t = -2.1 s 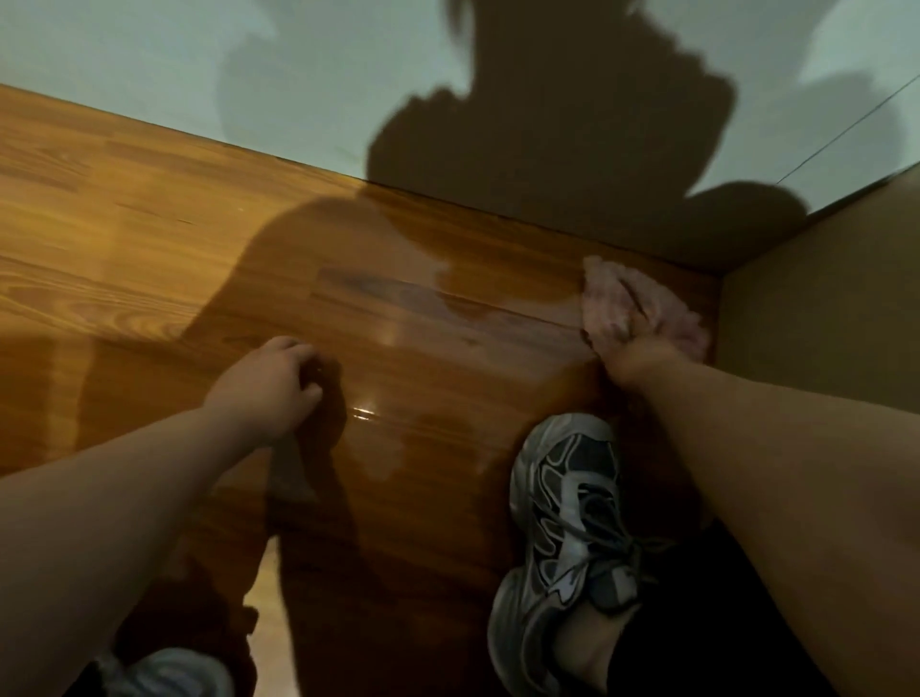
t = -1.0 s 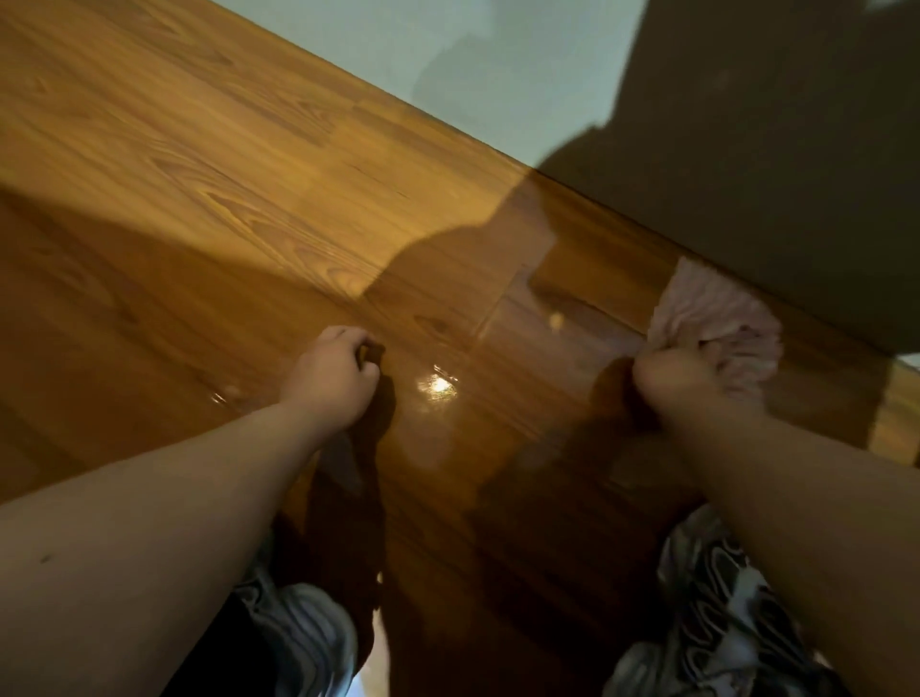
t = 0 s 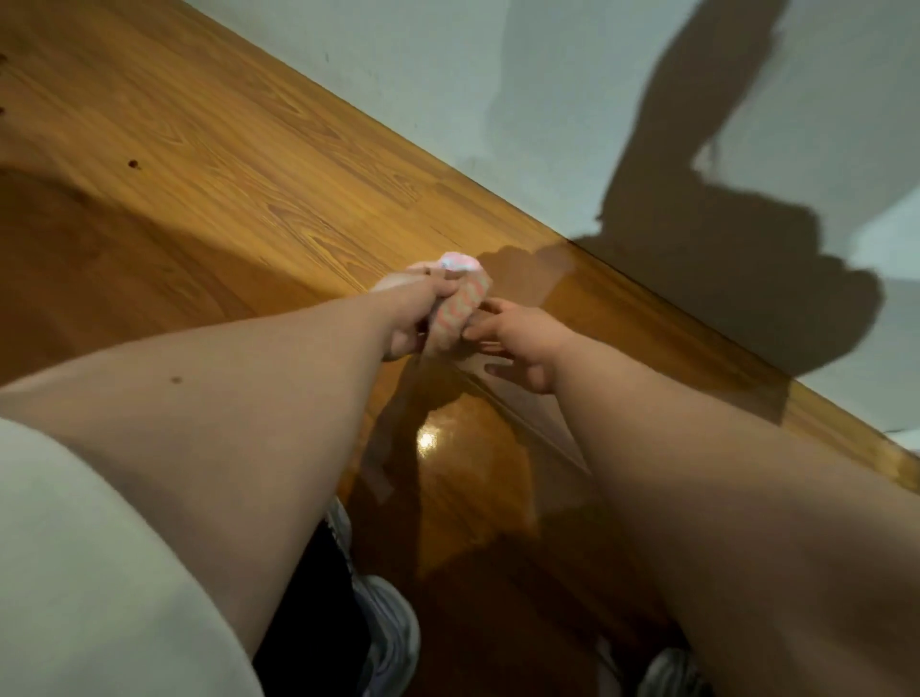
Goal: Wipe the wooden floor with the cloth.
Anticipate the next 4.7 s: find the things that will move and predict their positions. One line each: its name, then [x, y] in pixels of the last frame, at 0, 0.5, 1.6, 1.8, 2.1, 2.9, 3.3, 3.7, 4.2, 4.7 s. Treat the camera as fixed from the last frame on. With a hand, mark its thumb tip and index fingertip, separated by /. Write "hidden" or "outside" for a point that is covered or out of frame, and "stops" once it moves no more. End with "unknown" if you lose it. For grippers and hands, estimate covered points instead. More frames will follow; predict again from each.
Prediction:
pink and white striped cloth: [448, 297] [444, 337] [423, 180] [318, 253] [381, 175] [398, 159] [297, 238] [321, 188] [374, 149] [219, 327]
left hand: [455, 287]/[461, 278] [390, 280]/[372, 269] [278, 394]/[209, 359] [277, 395]/[207, 361] [275, 397]/[207, 360] [279, 398]/[208, 362] [279, 399]/[209, 362] [277, 397]/[207, 359] [249, 385]/[200, 360] [284, 342]/[241, 334]
right hand: [464, 337]/[462, 300] [440, 324]/[455, 320] [426, 223]/[415, 188] [325, 293]/[298, 286] [388, 190]/[375, 177] [382, 189]/[384, 170] [313, 251]/[291, 245] [308, 232]/[300, 206] [364, 181]/[376, 174] [280, 216]/[281, 240]

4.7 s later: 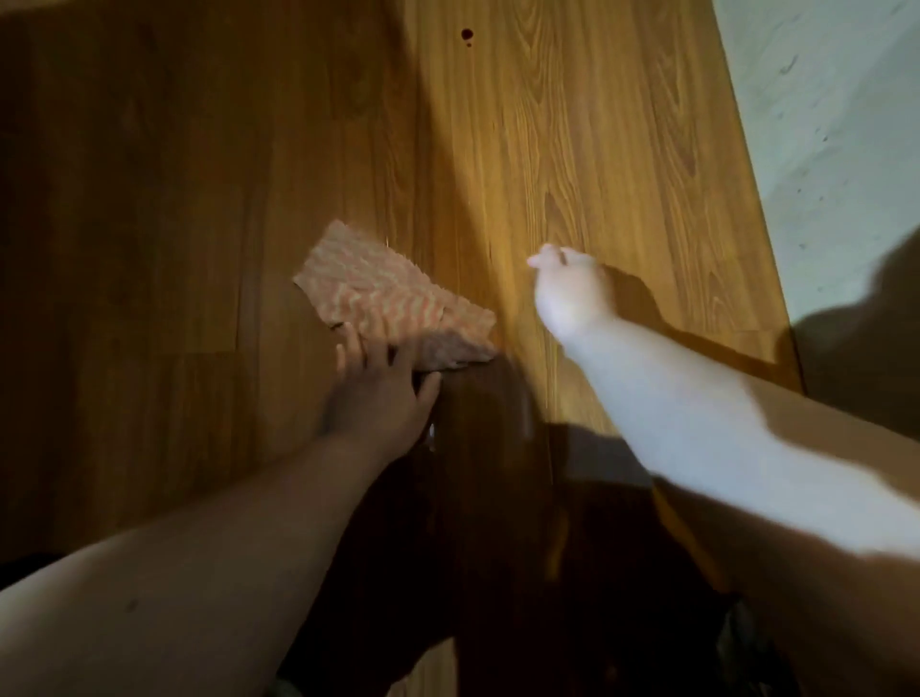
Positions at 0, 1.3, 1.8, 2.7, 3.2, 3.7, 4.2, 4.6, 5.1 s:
pink and white striped cloth: [391, 299] [371, 355] [393, 370] [199, 348] [223, 349] [298, 270] [195, 243] [11, 307] [188, 328]
left hand: [431, 367]/[404, 319] [417, 407]/[431, 368] [397, 387]/[388, 354] [234, 390]/[229, 315] [229, 383]/[228, 328] [316, 295]/[323, 249] [236, 254]/[235, 227] [58, 297]/[3, 283] [199, 367]/[205, 313]
right hand: [550, 244]/[527, 259] [565, 372]/[567, 317] [472, 378]/[465, 369] unknown

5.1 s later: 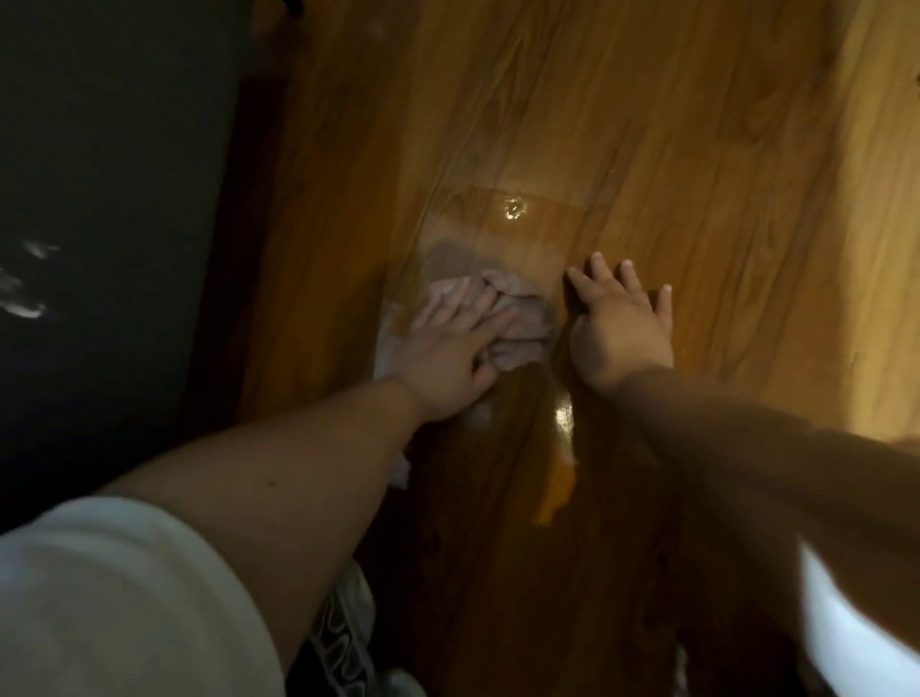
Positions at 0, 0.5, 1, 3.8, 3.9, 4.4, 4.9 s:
pink and white striped cloth: [492, 316] [475, 409] [420, 422] [535, 685] [534, 642] [526, 445] [386, 284]
left hand: [491, 360]/[508, 305] [485, 465]/[513, 407] [438, 466]/[456, 403] outside/[553, 678] unknown
right hand: [580, 314]/[572, 261] [578, 366]/[563, 306] [593, 411]/[585, 352] [582, 425]/[586, 374] [587, 435]/[595, 378] [590, 454]/[601, 368] [586, 352]/[594, 278]

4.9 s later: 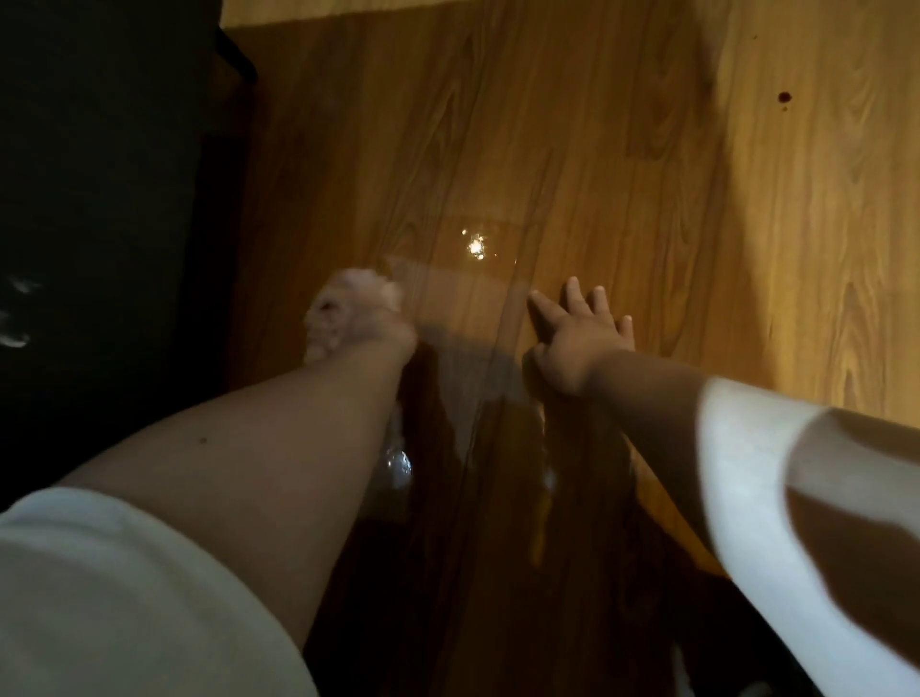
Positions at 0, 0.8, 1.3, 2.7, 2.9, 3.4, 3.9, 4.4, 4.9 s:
pink and white striped cloth: [352, 309] [388, 219] [464, 253] [666, 251] [731, 254] [836, 159] [762, 141] [724, 203] outside
left hand: [376, 313]/[358, 304] [403, 228]/[393, 197] [468, 275]/[492, 239] [624, 172]/[669, 148] [673, 201]/[674, 170] [826, 166]/[798, 141] [760, 118]/[765, 113] [626, 207]/[609, 130] [661, 226]/[639, 134]
right hand: [538, 347]/[537, 282] [479, 274]/[495, 231] [506, 289]/[508, 235] [727, 256]/[726, 288] [794, 227]/[761, 217] [857, 128]/[812, 121] [792, 102]/[778, 111] [685, 220]/[707, 176] [856, 233]/[911, 210]

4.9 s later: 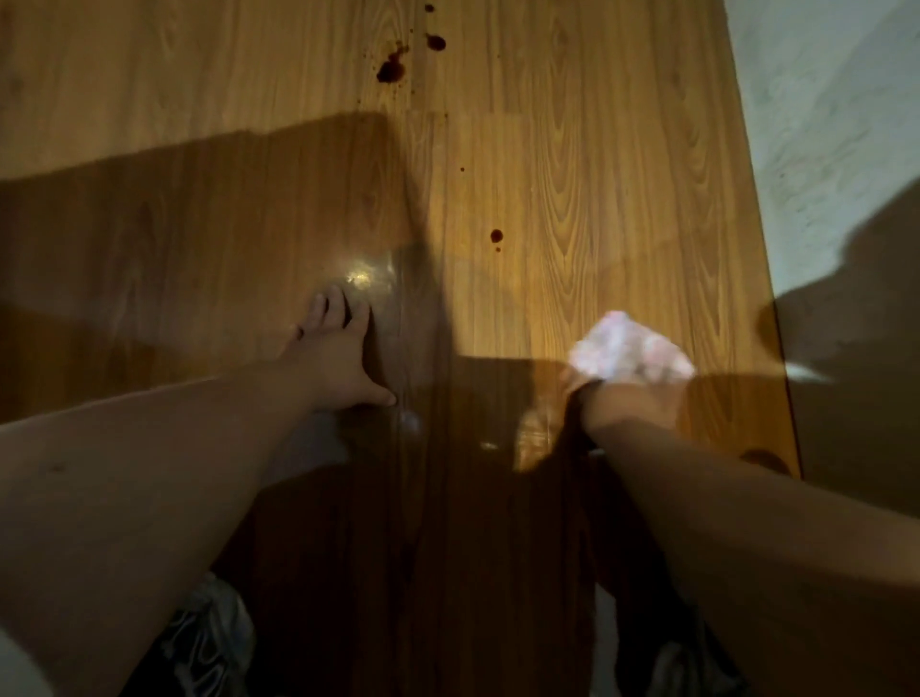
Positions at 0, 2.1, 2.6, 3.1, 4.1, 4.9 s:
pink and white striped cloth: [630, 359] hidden hidden [474, 254] [697, 205] [556, 261]
left hand: [395, 401]/[361, 293] [402, 337]/[382, 252] [399, 338]/[381, 250] [399, 341]/[376, 250] [415, 287]/[380, 210] [423, 297]/[401, 245]

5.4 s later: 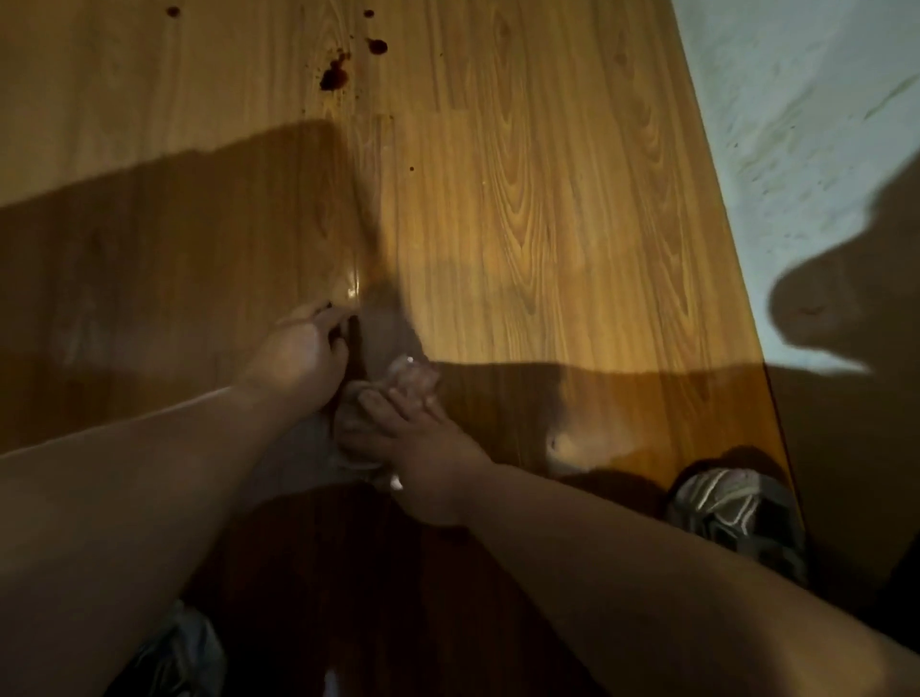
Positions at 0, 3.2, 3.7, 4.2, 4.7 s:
pink and white striped cloth: [382, 411] [403, 221] [454, 317] [271, 356] [218, 318]
left hand: [339, 337]/[348, 305] [401, 245]/[424, 221] [464, 373]/[491, 328] [341, 365]/[305, 326] [240, 314]/[230, 317]
right hand: [376, 475]/[341, 428] [497, 234]/[503, 198] [508, 232]/[500, 195] [515, 294]/[508, 252] [423, 313]/[428, 285]

